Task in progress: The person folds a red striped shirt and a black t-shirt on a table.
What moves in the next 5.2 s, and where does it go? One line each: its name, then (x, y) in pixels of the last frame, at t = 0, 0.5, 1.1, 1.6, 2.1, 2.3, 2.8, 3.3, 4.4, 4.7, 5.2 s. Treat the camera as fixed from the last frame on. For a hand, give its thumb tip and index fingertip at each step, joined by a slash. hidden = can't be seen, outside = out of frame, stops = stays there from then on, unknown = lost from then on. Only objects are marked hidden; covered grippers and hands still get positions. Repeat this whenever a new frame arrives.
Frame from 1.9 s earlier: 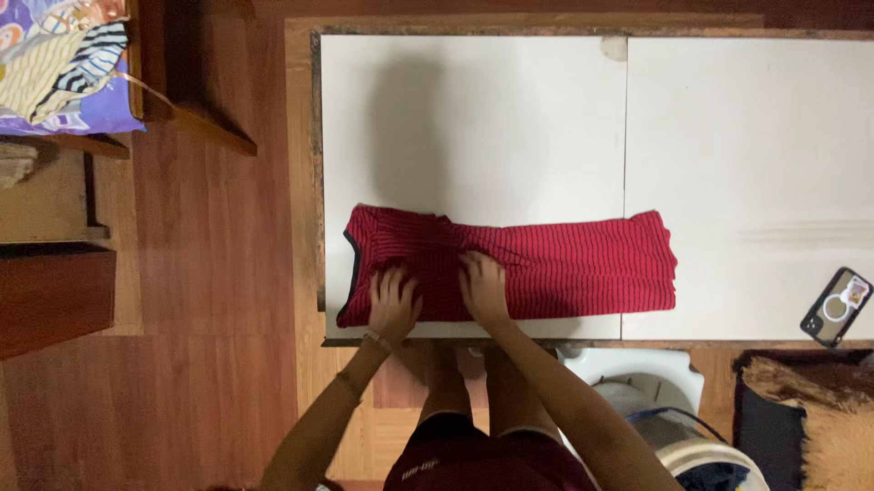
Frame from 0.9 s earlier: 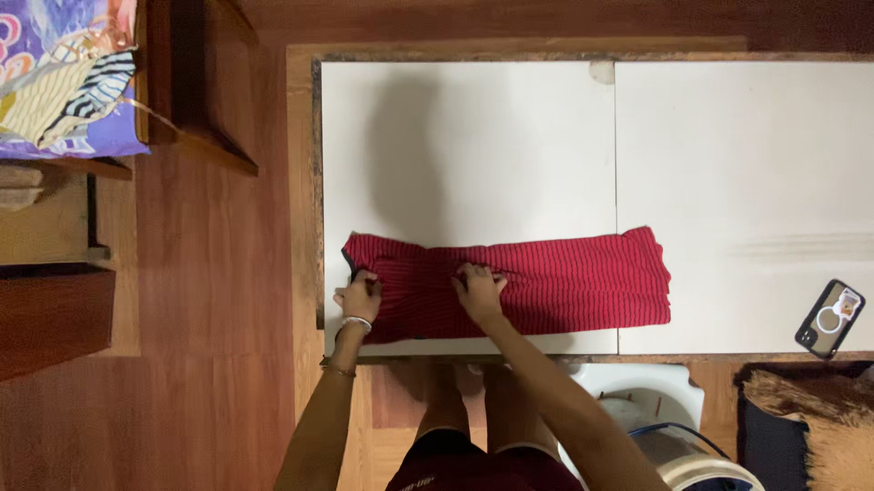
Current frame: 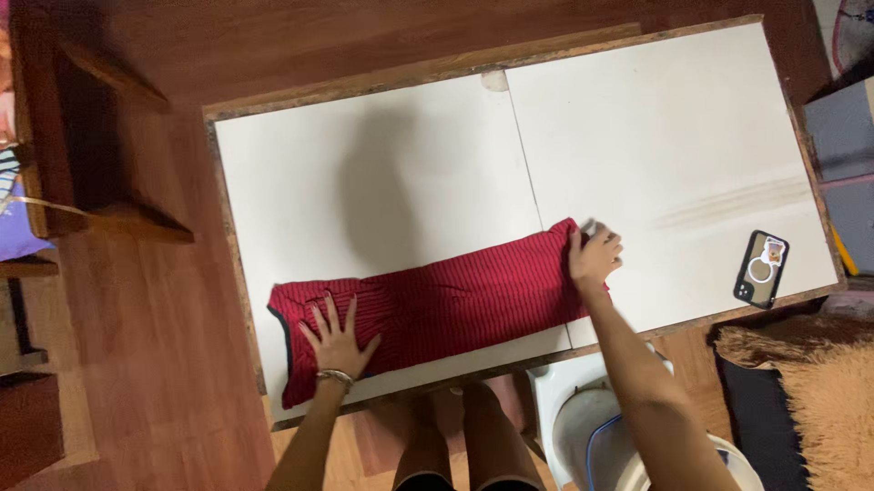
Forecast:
red striped shirt: (442, 308) (434, 301) (439, 299) (436, 298) (439, 301) (435, 299) (437, 301) (434, 300) (434, 290) (428, 293) (415, 300)
left hand: (379, 335)/(350, 298) (377, 334)/(347, 290) (390, 337)/(355, 303) (388, 341)/(355, 310) (388, 344)/(356, 311) (388, 341)/(355, 308) (404, 348)/(382, 309) (404, 345)/(381, 307) (429, 306)/(408, 282) (380, 281)/(392, 283) (365, 290)/(357, 291)
right hand: (575, 232)/(601, 225) (571, 215)/(582, 216) (588, 228)/(595, 231) (565, 217)/(572, 218) (580, 205)/(590, 211) (575, 215)/(586, 201) (528, 274)/(526, 246) (573, 244)/(603, 236) (504, 260)/(504, 244) (395, 295)/(394, 278) (359, 347)/(355, 309)

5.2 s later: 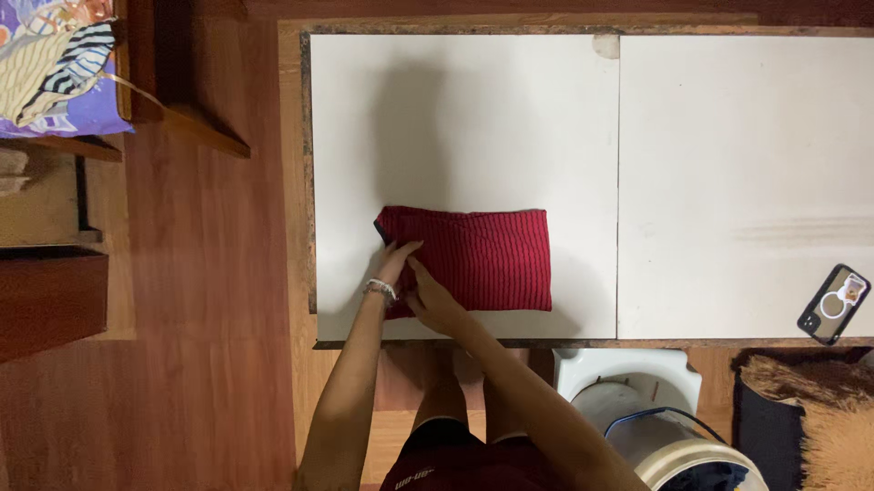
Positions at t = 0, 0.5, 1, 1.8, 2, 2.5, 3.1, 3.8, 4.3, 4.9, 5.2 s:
left hand: (420, 240)/(408, 241) (399, 232)/(398, 222) (402, 227)/(390, 223) (384, 223)/(387, 221) (385, 227)/(386, 224) (375, 222)/(376, 220) (372, 219)/(370, 204) (381, 294)/(379, 292) (428, 268)/(410, 252) (379, 200)/(377, 197) (379, 195)/(369, 185)
right hand: (407, 292)/(410, 256) (526, 262)/(555, 254) (526, 230)/(536, 235) (526, 223)/(522, 210) (525, 223)/(522, 213) (528, 226)/(525, 218) (520, 224)/(531, 216) (520, 285)/(529, 287) (493, 274)/(510, 251) (533, 222)/(539, 208) (532, 212)/(544, 199)

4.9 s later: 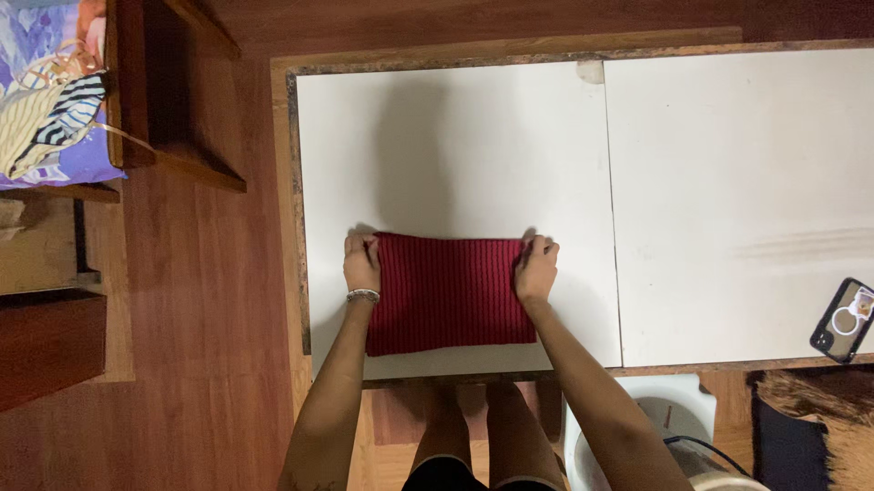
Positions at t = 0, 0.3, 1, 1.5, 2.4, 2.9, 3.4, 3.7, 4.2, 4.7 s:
red striped shirt: (451, 293) (450, 286) (450, 300) (459, 279) (460, 303) (463, 303) (471, 289) (471, 284) stops
left hand: (372, 240)/(369, 237) (371, 236)/(361, 226) (427, 301)/(405, 274) (439, 265)/(443, 254) (470, 354)/(458, 335) (412, 282)/(401, 271) (430, 222)/(425, 213) (423, 233)/(407, 221) (419, 232)/(415, 220) (457, 322)/(457, 286)
right hand: (526, 254)/(531, 240) (525, 245)/(536, 232) (509, 292)/(534, 283) (463, 327)/(459, 314) (498, 315)/(497, 303) (508, 270)/(523, 257) (523, 235)/(524, 223) (518, 232)/(525, 230) (530, 232)/(530, 233) (474, 310)/(480, 272)

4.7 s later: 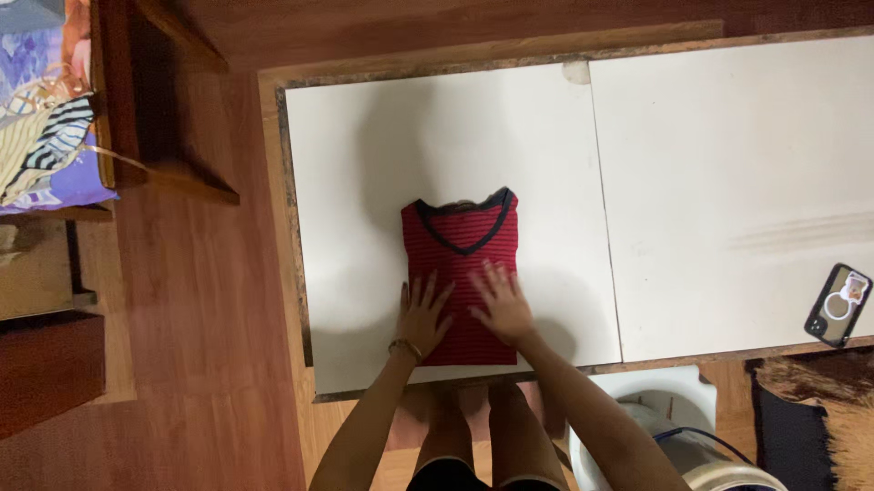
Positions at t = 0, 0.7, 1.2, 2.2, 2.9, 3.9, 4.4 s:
red striped shirt: (463, 281) (464, 280) (463, 281) (497, 213) (623, 182) (640, 148) (640, 172)
left hand: (454, 322)/(452, 286) (421, 203)/(416, 186) (426, 253)/(405, 236) (465, 204)/(447, 168) (585, 166)/(586, 129) (608, 225)/(586, 171) (455, 357)/(449, 323)
right hand: (470, 309)/(474, 272) (483, 253)/(489, 221) (499, 252)/(529, 231) (541, 182)/(541, 169) (675, 145)/(678, 145) (685, 222)/(715, 205) outside

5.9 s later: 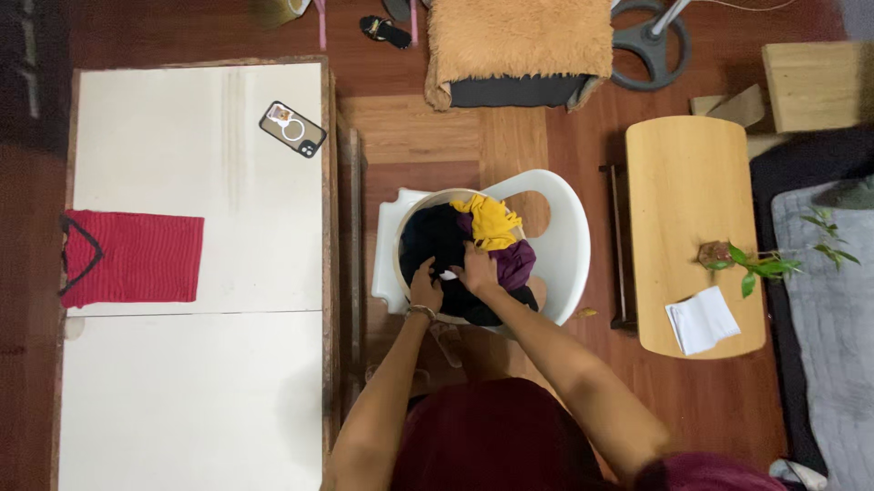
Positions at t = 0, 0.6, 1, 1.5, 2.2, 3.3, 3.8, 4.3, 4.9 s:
black t-shirt: (433, 243) (472, 226) (477, 248) (469, 223) (502, 247) (485, 250) (476, 242) (444, 203) (465, 227)
left hand: (435, 279)/(432, 256) (475, 246)/(467, 231) (459, 203)/(473, 195) (461, 185)/(473, 178) (452, 225)/(477, 220) (434, 203)/(444, 196) (445, 257)/(437, 254) (435, 177)/(435, 169) (425, 186)/(458, 182)
right hand: (453, 269)/(465, 238) (523, 182)/(507, 173) (491, 212)/(495, 175) (501, 195)/(497, 195) (539, 225)/(531, 183) (514, 261)/(514, 269) (525, 254)/(524, 257) (480, 266)/(493, 251) (512, 207)/(491, 207)

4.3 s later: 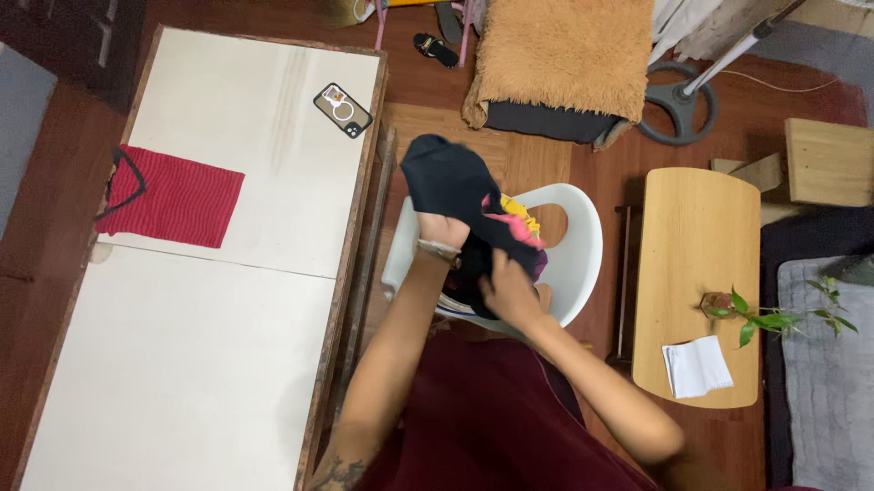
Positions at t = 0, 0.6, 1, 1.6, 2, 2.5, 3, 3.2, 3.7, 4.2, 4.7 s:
black t-shirt: (462, 205) (479, 229) (482, 237) (464, 225) (475, 211) (497, 233) (543, 216) (508, 228) (436, 228) (493, 221) (502, 246)
left hand: (457, 179)/(457, 173) (446, 186)/(477, 185) (456, 198)/(482, 200) (426, 194)/(455, 196) (409, 184)/(434, 183) (437, 219)/(457, 227) (406, 234)/(402, 241) (418, 216)/(414, 230) (495, 246)/(490, 250) (438, 227)/(444, 221) (470, 257)/(478, 259)
right hand: (488, 268)/(502, 256) (525, 215)/(505, 213) (494, 233)/(490, 226) (548, 201)/(514, 190) (564, 177)/(562, 170) (585, 161)/(596, 157) (721, 139)/(736, 132) (660, 185)/(659, 178) (504, 231)/(482, 225) (529, 230)/(530, 243) (518, 238)/(503, 227)

